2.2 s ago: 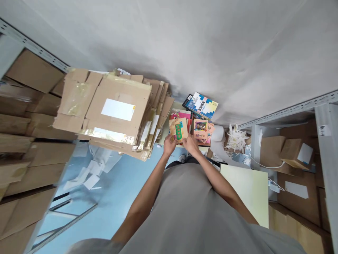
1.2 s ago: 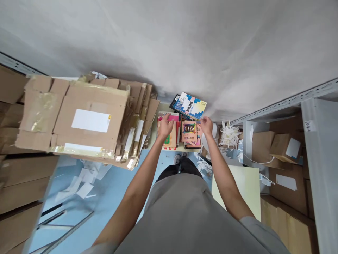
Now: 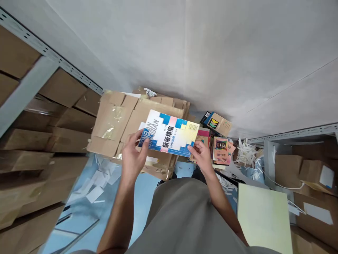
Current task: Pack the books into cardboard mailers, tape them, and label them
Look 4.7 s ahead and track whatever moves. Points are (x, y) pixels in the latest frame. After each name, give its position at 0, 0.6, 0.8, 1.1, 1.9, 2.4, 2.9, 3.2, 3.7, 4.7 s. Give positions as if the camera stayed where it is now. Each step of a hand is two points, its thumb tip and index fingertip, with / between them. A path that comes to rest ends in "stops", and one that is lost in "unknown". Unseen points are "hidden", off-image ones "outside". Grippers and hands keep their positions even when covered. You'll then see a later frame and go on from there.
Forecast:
blue, white and yellow textbook: (169, 134) (151, 133) (151, 139) (204, 175) outside outside outside outside outside outside
left hand: (148, 139)/(146, 130) (130, 135)/(131, 130) (131, 138)/(133, 131) (197, 168)/(199, 162) outside outside outside outside outside outside
right hand: (188, 146)/(188, 145) (168, 143)/(169, 142) (169, 153)/(172, 153) (217, 194)/(225, 183) outside outside outside outside outside outside

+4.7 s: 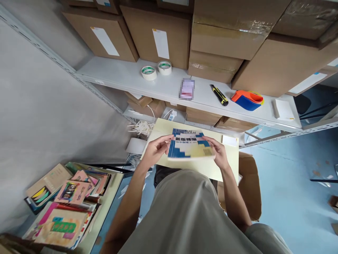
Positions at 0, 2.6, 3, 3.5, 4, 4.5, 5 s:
blue, white and yellow textbook: (190, 144) (164, 130) stops
translucent white foam wrap sheet: hidden (142, 136) (151, 143) (152, 148) (152, 143) (201, 153) (195, 156)
left hand: (173, 143)/(174, 138) (158, 129)/(158, 129) (149, 142)/(149, 142) (140, 146)/(140, 147) (131, 136)/(132, 138) (185, 151)/(184, 151) (171, 159)/(169, 149)
right hand: (205, 143)/(202, 142) (169, 129)/(170, 134) (176, 146)/(178, 148) (164, 154)/(165, 158) (174, 141)/(178, 147) (222, 155)/(225, 163) (222, 161)/(223, 161)

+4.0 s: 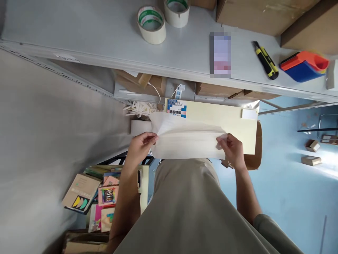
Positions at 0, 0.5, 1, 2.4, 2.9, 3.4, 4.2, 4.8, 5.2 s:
blue, white and yellow textbook: (176, 110) (176, 110) (176, 110) (178, 112) (205, 107) (227, 139) (224, 134) (224, 133) (223, 131)
translucent white foam wrap sheet: (187, 141) (229, 135) (215, 134) (209, 135) (216, 134) (227, 140) (228, 136) (229, 132) (224, 131)
left hand: (159, 137)/(157, 137) (211, 136)/(210, 135) (191, 142)/(186, 132) (172, 112)/(170, 110) (196, 109)/(193, 109) (221, 136)/(216, 138) (218, 133)/(215, 133) (216, 133)/(213, 131) (219, 134)/(218, 135)
right hand: (218, 137)/(218, 141) (249, 134)/(251, 140) (241, 136)/(241, 135) (185, 128)/(184, 133) (191, 129)/(190, 132) (237, 136)/(228, 140) (239, 140)/(237, 141) (227, 140)/(225, 140) (219, 139)/(217, 138)

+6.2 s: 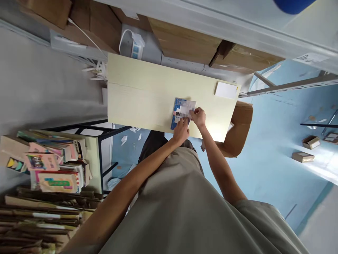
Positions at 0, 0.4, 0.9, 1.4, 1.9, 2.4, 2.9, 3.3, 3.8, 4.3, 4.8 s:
blue, white and yellow textbook: (183, 114) (179, 112) (163, 110) (161, 111) (162, 110) (161, 112) stops
translucent white foam wrap sheet: (185, 111) (181, 112) (163, 110) (161, 111) (162, 110) (161, 112) stops
yellow and black utility knife: outside outside outside outside outside outside outside outside outside (170, 117) (154, 101)
left hand: (188, 129)/(189, 119) (179, 127)/(184, 118) (156, 123)/(160, 124) unknown
right hand: (190, 111)/(192, 113) (189, 111)/(184, 111) (164, 102)/(166, 95) (154, 97)/(157, 94) (170, 116)/(173, 115) (170, 114)/(173, 115) (171, 70)/(175, 75) outside (192, 4)/outside (164, 119)/(170, 114) (150, 107)/(156, 98)

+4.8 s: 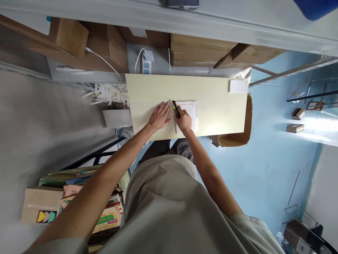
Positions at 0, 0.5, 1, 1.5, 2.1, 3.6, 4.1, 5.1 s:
blue, white and yellow textbook: (187, 116) (187, 116) (187, 116) (187, 116) (187, 116) (190, 120) (230, 106) (219, 105)
translucent white foam wrap sheet: (187, 116) (187, 116) (187, 116) (187, 116) (187, 116) (190, 120) (231, 106) (221, 105)
yellow and black utility knife: (176, 109) (174, 110) (175, 124) (184, 137) outside outside stops
left hand: (171, 120)/(171, 106) (169, 119)/(172, 105) (170, 119)/(172, 106) (174, 123)/(172, 105) (249, 64)/outside (186, 122)/(182, 116) (210, 111)/(207, 103) (213, 117)/(207, 94)
right hand: (177, 115)/(179, 106) (175, 114)/(176, 106) (178, 129)/(177, 121) (186, 142)/(184, 136) (264, 5)/outside (191, 117)/(195, 119) (241, 110)/(230, 106) (230, 99)/(219, 107)

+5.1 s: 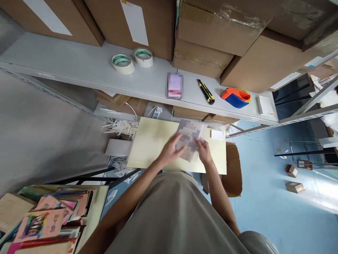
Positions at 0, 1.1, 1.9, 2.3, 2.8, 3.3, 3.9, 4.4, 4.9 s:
blue, white and yellow textbook: (189, 140) (182, 137) (173, 134) (159, 135) (146, 133) (150, 132) (152, 135) stops
translucent white foam wrap sheet: (189, 140) (183, 137) (172, 134) (158, 135) (146, 132) (150, 132) (153, 134) stops
left hand: (186, 147)/(185, 134) (184, 148)/(183, 140) (160, 137)/(164, 136) (160, 148)/(161, 140) (137, 133)/(139, 133) (142, 138)/(142, 135) (99, 207)/(103, 197) outside unknown
right hand: (195, 137)/(193, 142) (184, 142)/(181, 148) (188, 137)/(189, 134) (152, 143)/(155, 144) (151, 130)/(153, 134) unknown

